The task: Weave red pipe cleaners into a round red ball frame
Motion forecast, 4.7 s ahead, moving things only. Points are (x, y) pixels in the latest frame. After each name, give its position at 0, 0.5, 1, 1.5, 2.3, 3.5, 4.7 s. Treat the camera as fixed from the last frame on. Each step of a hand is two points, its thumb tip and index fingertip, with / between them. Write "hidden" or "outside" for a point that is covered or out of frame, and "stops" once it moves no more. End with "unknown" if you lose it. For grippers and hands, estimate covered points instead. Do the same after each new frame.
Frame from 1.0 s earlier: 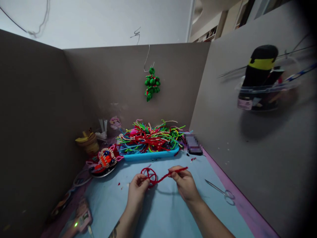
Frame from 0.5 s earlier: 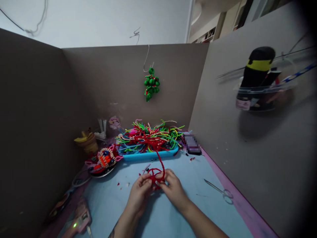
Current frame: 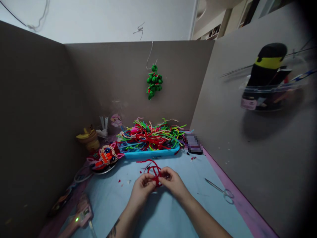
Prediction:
red pipe cleaner ball frame: (153, 175) (156, 179) (156, 178) (158, 170) (157, 172) (155, 177) (152, 174)
left hand: (158, 181)/(153, 179) (157, 183)/(154, 176) (156, 180)/(152, 169) (156, 179)/(151, 169) (153, 176)/(149, 169) (154, 178)/(153, 175) (153, 176)/(149, 169)
right hand: (159, 178)/(160, 175) (159, 179)/(161, 183) (158, 176)/(161, 183) (161, 172)/(159, 178) (161, 172)/(161, 178) (160, 173)/(162, 180) (167, 169)/(166, 170)

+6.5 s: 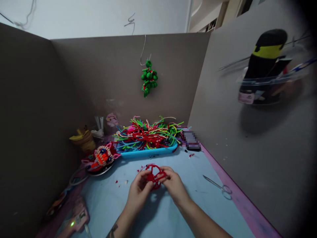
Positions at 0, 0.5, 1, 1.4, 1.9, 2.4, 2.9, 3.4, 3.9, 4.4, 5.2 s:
red pipe cleaner ball frame: (154, 177) (151, 176) (155, 181) (154, 180) (155, 182) (153, 179) (148, 176) (149, 173) (151, 176) (150, 175) (151, 177)
left hand: (153, 181)/(151, 173) (150, 176)/(146, 170) (152, 181)/(150, 174) (151, 179)/(148, 173) (152, 182)/(151, 174) (149, 178)/(149, 170) (144, 174)/(142, 170) (148, 176)/(144, 170) (153, 179)/(150, 174) (152, 178)/(149, 174) (151, 177)/(149, 174)
right hand: (158, 177)/(158, 179) (161, 172)/(162, 168) (160, 175)/(157, 176) (162, 174)/(159, 172) (161, 178)/(159, 181) (159, 181)/(155, 184) (151, 190)/(147, 182) (155, 194)/(146, 195) (159, 178)/(155, 179) stops

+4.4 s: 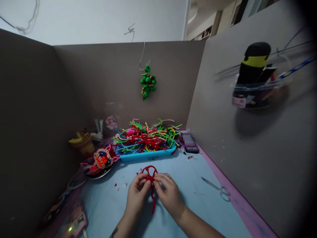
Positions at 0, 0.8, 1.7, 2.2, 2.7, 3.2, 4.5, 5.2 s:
red pipe cleaner ball frame: (150, 177) (150, 180) (147, 177) (155, 182) (151, 178) (152, 178) (151, 176) (151, 182)
left hand: (151, 181)/(148, 176) (150, 179)/(148, 177) (145, 176)/(141, 173) (156, 184)/(152, 175) (146, 177)/(147, 170) (151, 182)/(149, 172) (148, 179)/(147, 171) (148, 178)/(147, 173)
right hand: (157, 181)/(153, 181) (156, 181)/(152, 183) (154, 189)/(148, 191) (160, 173)/(162, 179) (159, 176)/(158, 177) (155, 175)/(156, 183) (152, 181)/(153, 183) (168, 171)/(165, 166)

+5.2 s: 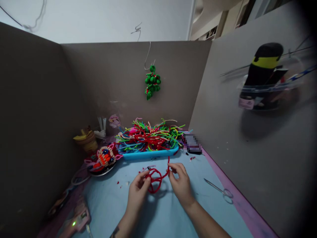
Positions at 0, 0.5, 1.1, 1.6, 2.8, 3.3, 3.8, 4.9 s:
left hand: (151, 177)/(150, 172) (146, 175)/(146, 169) (152, 183)/(151, 170) (155, 182)/(151, 169) (159, 188)/(154, 168) (157, 185)/(149, 166) (157, 187)/(150, 167) (146, 174)/(145, 167)
right hand: (171, 170)/(167, 165) (164, 174)/(163, 175) (159, 178)/(160, 177) (162, 183)/(154, 173) (160, 185)/(155, 182) (167, 180)/(156, 169) (161, 185)/(153, 178) (154, 198)/(147, 202)

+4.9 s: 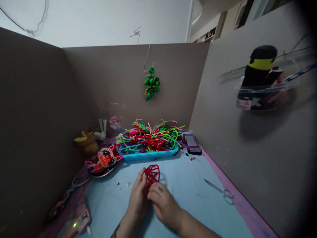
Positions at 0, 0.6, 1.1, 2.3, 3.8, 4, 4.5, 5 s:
left hand: (146, 175)/(145, 168) (151, 179)/(148, 170) (154, 181)/(152, 172) (153, 182)/(151, 169) (153, 183)/(149, 168) (149, 180)/(144, 165) (148, 178)/(144, 167) (154, 182)/(152, 172)
right hand: (154, 199)/(147, 203) (160, 181)/(156, 181) (161, 180)/(157, 181) (157, 181)/(153, 178) (157, 182)/(151, 179) (164, 182)/(155, 176) (155, 192)/(150, 193) (177, 168)/(174, 163)

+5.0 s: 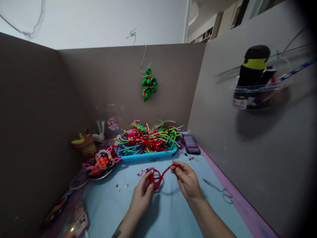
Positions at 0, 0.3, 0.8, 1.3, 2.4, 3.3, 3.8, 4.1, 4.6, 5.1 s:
left hand: (153, 183)/(151, 173) (150, 182)/(147, 168) (149, 181)/(146, 170) (150, 180)/(145, 174) (156, 184)/(148, 173) (154, 184)/(149, 173) (156, 188)/(153, 175) unknown
right hand: (176, 169)/(173, 164) (163, 179)/(156, 173) (158, 188)/(150, 190) (155, 184)/(155, 188) (156, 184)/(154, 185) (157, 181)/(156, 181) (156, 178)/(155, 182) (156, 178)/(155, 181) (158, 181)/(157, 183) (159, 180)/(159, 183)

